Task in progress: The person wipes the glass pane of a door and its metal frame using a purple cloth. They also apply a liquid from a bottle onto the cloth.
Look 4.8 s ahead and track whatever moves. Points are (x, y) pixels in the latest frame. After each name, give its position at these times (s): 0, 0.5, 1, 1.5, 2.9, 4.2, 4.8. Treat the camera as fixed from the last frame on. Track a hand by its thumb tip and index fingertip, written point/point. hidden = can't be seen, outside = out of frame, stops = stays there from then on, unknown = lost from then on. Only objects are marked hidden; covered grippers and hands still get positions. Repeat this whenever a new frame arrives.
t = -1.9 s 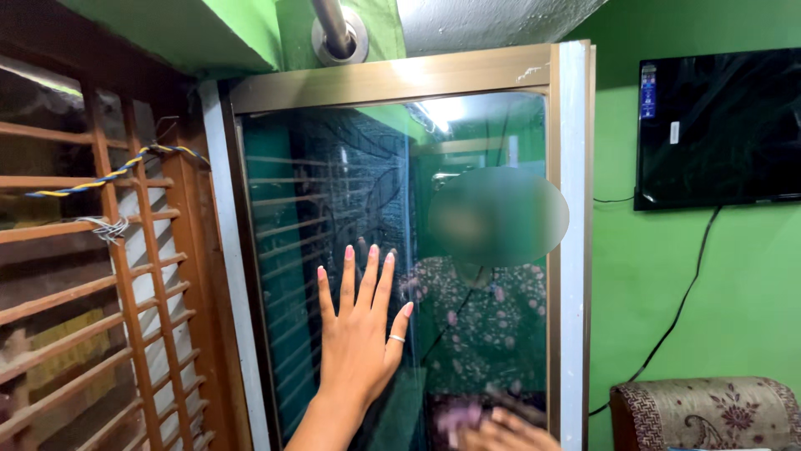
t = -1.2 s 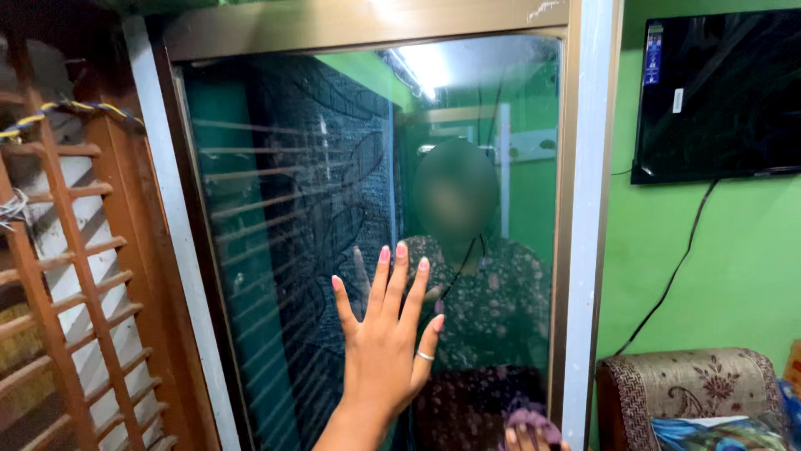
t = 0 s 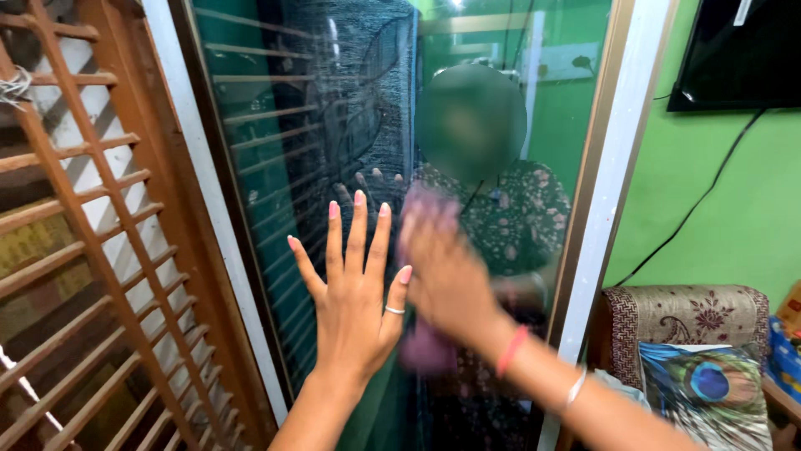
purple cloth: (428, 225) (437, 128) (275, 133) (243, 270) (380, 308) (481, 386) (519, 437)
left hand: (407, 269)/(383, 207) (410, 282)/(386, 219) (383, 300)/(338, 242) (321, 337)/(281, 285) (356, 379)/(316, 336) (426, 406)/(392, 364) (434, 415)/(401, 374)
right hand: (408, 276)/(422, 222) (397, 174)/(434, 89) (257, 223)/(261, 150) (244, 359)/(223, 309) (374, 239)/(379, 213) (515, 408)/(472, 380) outside/(503, 415)

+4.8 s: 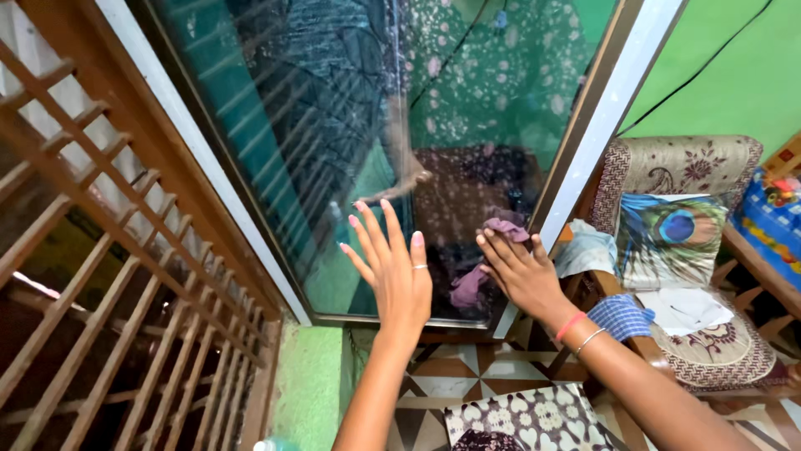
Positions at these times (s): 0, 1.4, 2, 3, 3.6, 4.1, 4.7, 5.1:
purple cloth: (493, 251) (498, 268) (502, 260) (511, 205) (491, 265) (468, 290) (462, 249) (472, 224)
left hand: (417, 236)/(382, 202) (418, 232)/(393, 191) (417, 233)/(390, 192) (403, 272)/(376, 238) (401, 272)/(372, 239) unknown
right hand: (486, 266)/(480, 234) (498, 285)/(494, 243) (499, 276)/(499, 237) (506, 232)/(505, 187) (495, 286)/(480, 246) (474, 310)/(455, 281) (460, 279)/(443, 246) (473, 251)/(459, 211)

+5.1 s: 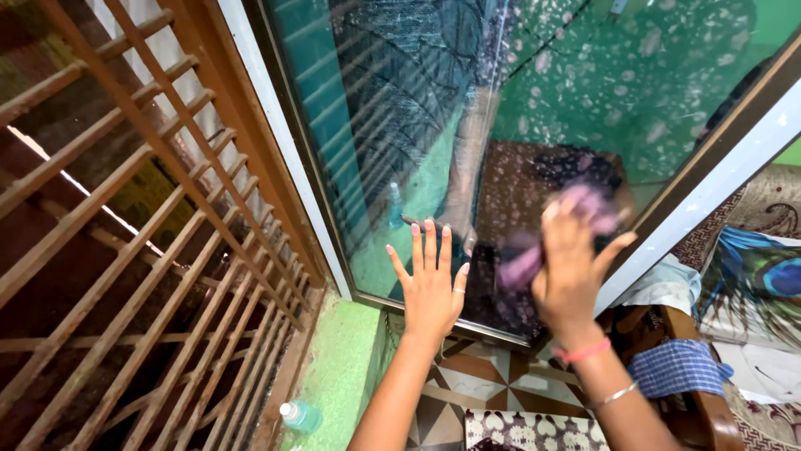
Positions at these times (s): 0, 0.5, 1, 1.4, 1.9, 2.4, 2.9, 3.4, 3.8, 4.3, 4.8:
purple cloth: (563, 228) (474, 286) (417, 246) (390, 198) (343, 244) (376, 299) (530, 340) (577, 253) (570, 283) (489, 281) (498, 211)
left hand: (466, 267)/(444, 227) (445, 278)/(419, 239) (410, 278)/(377, 244) (378, 284)/(336, 256) (369, 307)/(328, 282) (378, 316)/(343, 287) (424, 316)/(397, 280) (487, 310)/(461, 263) (466, 315)/(436, 264) (470, 327)/(442, 279) (449, 336)/(422, 295)
right hand: (556, 257)/(552, 211) (490, 313)/(463, 290) (437, 278)/(413, 248) (407, 230)/(382, 193) (359, 282)/(334, 254) (394, 331)/(376, 312) (555, 373)/(523, 345) (585, 277)/(580, 233) (585, 303)/(569, 291) (521, 305)/(505, 285) (503, 260)/(483, 224)

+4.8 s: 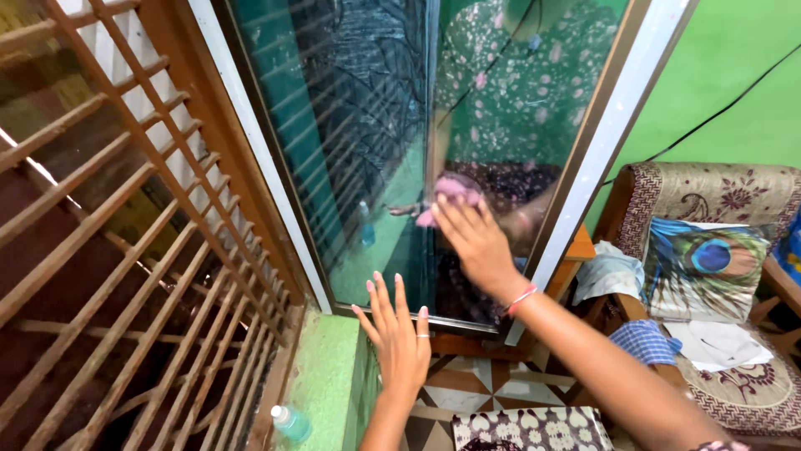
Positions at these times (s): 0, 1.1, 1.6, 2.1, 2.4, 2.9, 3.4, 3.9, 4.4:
purple cloth: (451, 197) (464, 287) (493, 217) (523, 223) (560, 182) (548, 214) (401, 328) (339, 443) outside
small spray bottle of blue liquid: (290, 423) (290, 423) (290, 423) (290, 423) (290, 423) (290, 423) (287, 428) (284, 432) (281, 437)
left hand: (423, 309)/(396, 275) (438, 309)/(413, 273) (431, 289)/(404, 254) (450, 275)/(428, 235) (466, 259)/(444, 216) (446, 282)/(422, 237) (329, 396)/(298, 355) (297, 441)/(286, 404) (268, 442)/(268, 419)
right hand: (461, 239)/(439, 208) (495, 314)/(468, 295) (507, 254)/(483, 224) (544, 248)/(518, 231) (572, 216)/(550, 179) (558, 246)/(541, 215) (422, 336)/(406, 321) outside/(318, 394) outside/(280, 420)

